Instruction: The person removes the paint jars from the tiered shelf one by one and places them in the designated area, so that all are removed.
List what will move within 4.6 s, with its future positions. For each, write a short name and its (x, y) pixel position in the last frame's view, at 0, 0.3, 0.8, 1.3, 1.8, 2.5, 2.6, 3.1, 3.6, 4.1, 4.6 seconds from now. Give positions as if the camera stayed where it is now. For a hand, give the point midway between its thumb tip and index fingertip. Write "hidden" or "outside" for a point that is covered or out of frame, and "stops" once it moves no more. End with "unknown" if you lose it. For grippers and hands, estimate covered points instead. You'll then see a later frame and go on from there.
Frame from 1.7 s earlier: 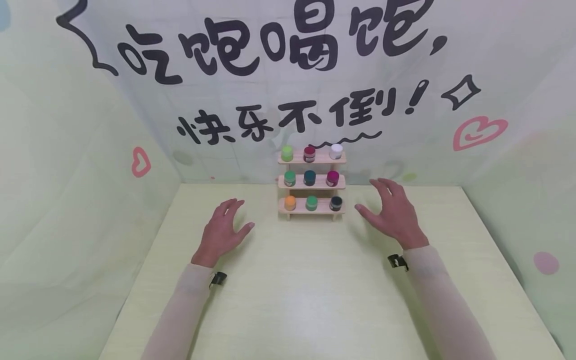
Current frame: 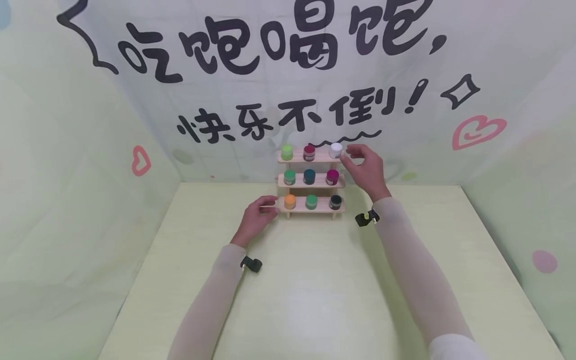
white paint jar: (336, 150) (336, 150) (336, 150) (338, 152) (341, 159) (334, 178) (332, 182) (316, 200) (300, 216) (288, 229) (287, 233)
right hand: (346, 151) (341, 149) (339, 147) (340, 148) (342, 157) (335, 176) (334, 180) (317, 200) (299, 216) (288, 230) (286, 233)

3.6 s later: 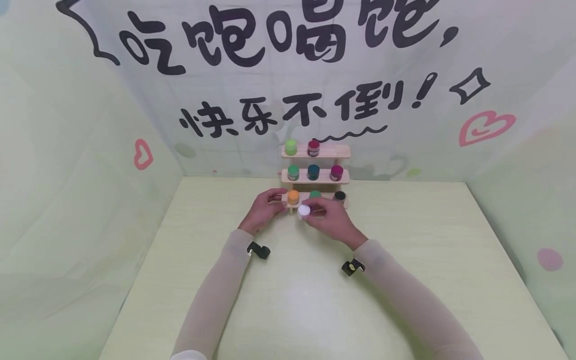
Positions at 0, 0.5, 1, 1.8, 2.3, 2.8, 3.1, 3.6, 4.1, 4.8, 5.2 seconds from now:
white paint jar: (304, 212) (292, 225) stops
dark red paint jar: (313, 148) (313, 148) (313, 148) (313, 148) (313, 148) (313, 148) (313, 148) (314, 148) (314, 148) (315, 152) (317, 159)
right hand: (303, 213) (291, 226) (290, 230) (295, 216) (305, 195) (311, 172) (317, 157) (318, 145) (313, 146) (314, 149) (318, 157)

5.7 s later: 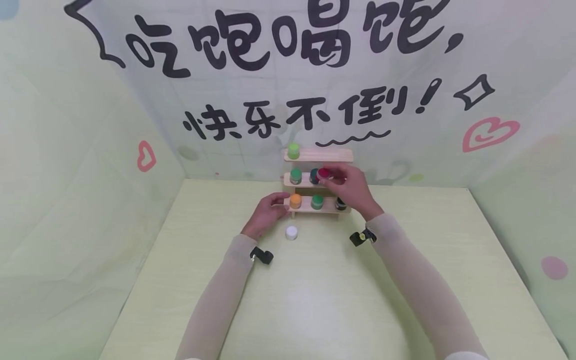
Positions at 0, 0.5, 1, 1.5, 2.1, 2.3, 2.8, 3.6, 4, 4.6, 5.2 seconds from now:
dark red paint jar: (323, 176) (322, 191) (321, 207) (315, 222) (313, 231) stops
right hand: (323, 175) (323, 192) (321, 208) (314, 225) (313, 234) (314, 234) (315, 230) (317, 208) (315, 200) (308, 173) (304, 151)

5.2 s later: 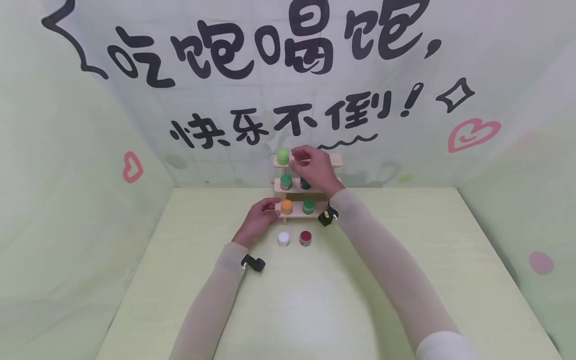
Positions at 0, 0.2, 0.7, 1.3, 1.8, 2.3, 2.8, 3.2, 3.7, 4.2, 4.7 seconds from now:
light green paint jar: (283, 157) (283, 157) (282, 155) (287, 162) (291, 172) (298, 185) (307, 200) (315, 216) (322, 231) (327, 238) (329, 239)
right hand: (292, 156) (286, 154) (281, 153) (286, 159) (290, 169) (297, 185) (307, 201) (315, 215) (322, 231) (328, 239) (331, 240)

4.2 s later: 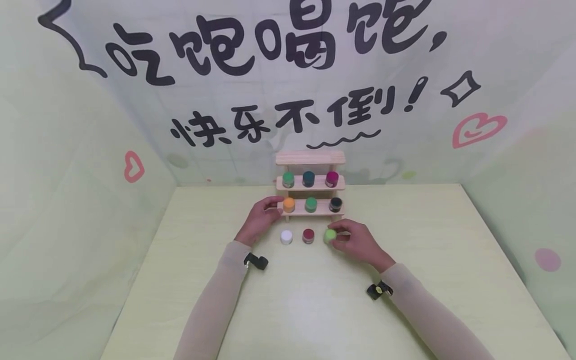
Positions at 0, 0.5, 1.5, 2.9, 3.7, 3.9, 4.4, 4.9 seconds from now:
magenta paint jar: (332, 179) (332, 179) (332, 179) (332, 179) (332, 181) (333, 182) (333, 189) (331, 197)
right hand: (331, 237) (334, 238) (337, 220) (337, 176) (334, 179) (333, 181) (333, 187) (332, 197)

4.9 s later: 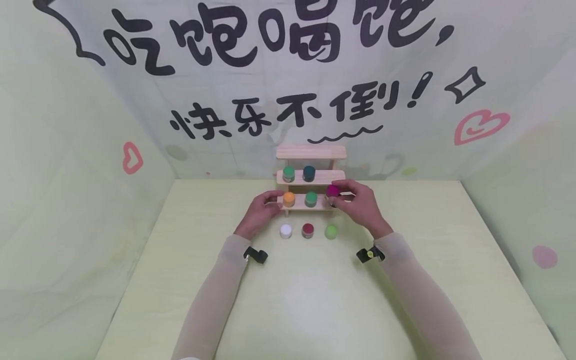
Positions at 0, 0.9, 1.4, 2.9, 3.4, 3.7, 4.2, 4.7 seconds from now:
magenta paint jar: (332, 193) (310, 219) (300, 231) (286, 253) stops
right hand: (333, 192) (310, 220) (299, 233) (285, 256) (286, 254) (287, 252) (290, 241) (300, 223)

